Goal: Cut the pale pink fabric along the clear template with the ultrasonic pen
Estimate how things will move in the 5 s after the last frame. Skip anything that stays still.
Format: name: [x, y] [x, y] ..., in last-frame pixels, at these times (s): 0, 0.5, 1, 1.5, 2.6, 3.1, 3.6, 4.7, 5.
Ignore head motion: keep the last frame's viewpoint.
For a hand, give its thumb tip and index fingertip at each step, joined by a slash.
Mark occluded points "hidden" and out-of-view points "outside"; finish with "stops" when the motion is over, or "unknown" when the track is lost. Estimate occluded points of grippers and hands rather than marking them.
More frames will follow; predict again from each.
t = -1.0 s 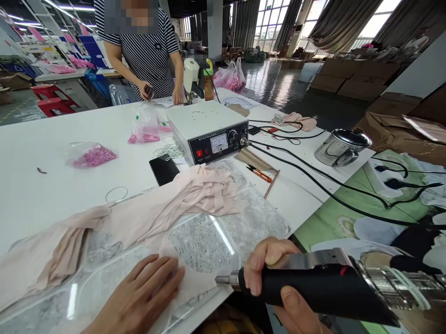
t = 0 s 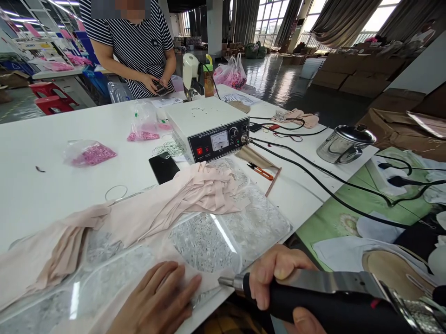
black ultrasonic pen: [331, 304] [318, 294] [271, 275] [270, 278] [342, 303] [346, 307] [345, 309] [313, 296] [304, 292]
left hand: [188, 305]/[201, 279] [186, 303]/[202, 280] [187, 304]/[203, 280] [185, 305]/[202, 281] [198, 317]/[210, 282] [198, 318]/[211, 285] [206, 320]/[215, 281] [205, 320]/[216, 282] [208, 324]/[217, 282]
right hand: [301, 312]/[279, 278] [286, 291]/[267, 266] [238, 280]/[231, 255] [235, 283]/[229, 256] [312, 301]/[293, 286] [317, 311]/[295, 284] [308, 312]/[285, 284] unknown

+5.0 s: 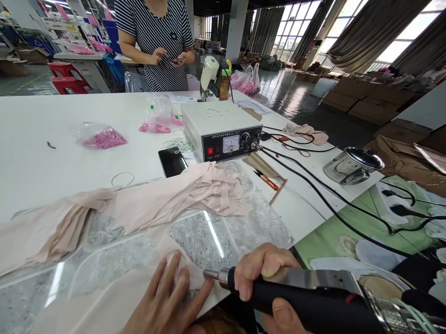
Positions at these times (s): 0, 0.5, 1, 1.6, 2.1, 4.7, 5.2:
black ultrasonic pen: [315, 300] [292, 290] [290, 286] [286, 279] [344, 301] hidden hidden
pale pink fabric piece: [134, 286] [133, 287] [132, 286] [137, 281] [140, 280] [27, 299] [27, 299]
pale pink fabric piece: hidden hidden hidden hidden hidden [157, 199] [148, 214]
left hand: [198, 323]/[214, 281] [190, 319]/[213, 280] [190, 323]/[211, 281] [198, 320]/[214, 282] [193, 315]/[213, 282] [186, 190]/[185, 180] [180, 222]/[181, 232]
right hand: [277, 304]/[265, 278] [260, 292]/[251, 271] [254, 291]/[248, 269] [247, 282]/[244, 257] [306, 298]/[287, 273] unknown

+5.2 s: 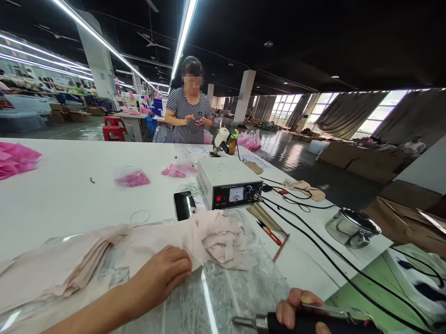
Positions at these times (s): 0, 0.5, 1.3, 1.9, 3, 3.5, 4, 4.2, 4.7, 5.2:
black ultrasonic pen: hidden outside [312, 331] [296, 322] [315, 313] [312, 310] [308, 308] [308, 308] [305, 308] [297, 296]
pale pink fabric piece: [164, 252] [152, 315] [154, 325] [157, 323] hidden hidden [176, 297] stops
left hand: [190, 266]/[189, 278] [162, 332]/outside outside outside unknown

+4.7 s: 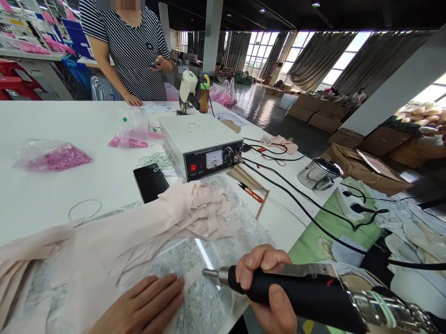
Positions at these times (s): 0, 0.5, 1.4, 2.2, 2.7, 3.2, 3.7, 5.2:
black ultrasonic pen: [307, 290] [298, 280] [273, 283] [278, 294] [284, 292] [294, 289] [297, 290] [315, 322]
pale pink fabric piece: [152, 299] [152, 300] [137, 319] [140, 320] [142, 318] outside outside outside
left hand: [160, 328]/[189, 297] [155, 316]/[189, 297] [159, 321]/[190, 299] [158, 317]/[191, 300] [157, 318]/[189, 301] outside/[169, 333] outside outside/[163, 326]
right hand: [275, 284]/[265, 269] [270, 274]/[260, 259] [246, 283]/[236, 267] [251, 294]/[240, 276] [255, 288]/[244, 274] [265, 286]/[254, 268] [270, 291]/[257, 273] outside/[272, 324]

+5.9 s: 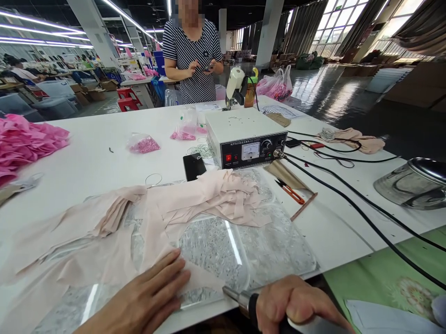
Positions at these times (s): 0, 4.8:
left hand: [175, 299]/[192, 274] outside/[210, 288]

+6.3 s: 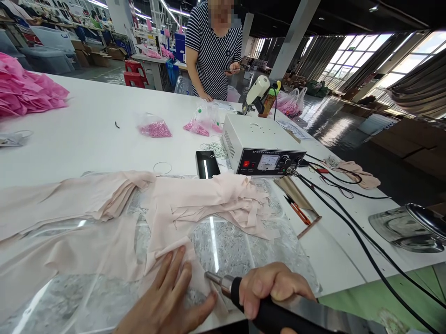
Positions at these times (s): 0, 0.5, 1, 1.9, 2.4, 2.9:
black ultrasonic pen: [310, 318] [301, 310] [290, 301] [308, 316] [304, 308] [290, 300]
left hand: [205, 313]/[219, 291] [200, 312]/[216, 293] [201, 301]/[219, 290] [191, 303]/[216, 289] [192, 324]/[214, 287] [178, 303]/[214, 288]
right hand: [290, 326]/[275, 299] [271, 307]/[262, 290] [261, 301]/[254, 278] [279, 304]/[265, 285] [275, 307]/[265, 279] [264, 304]/[254, 275]

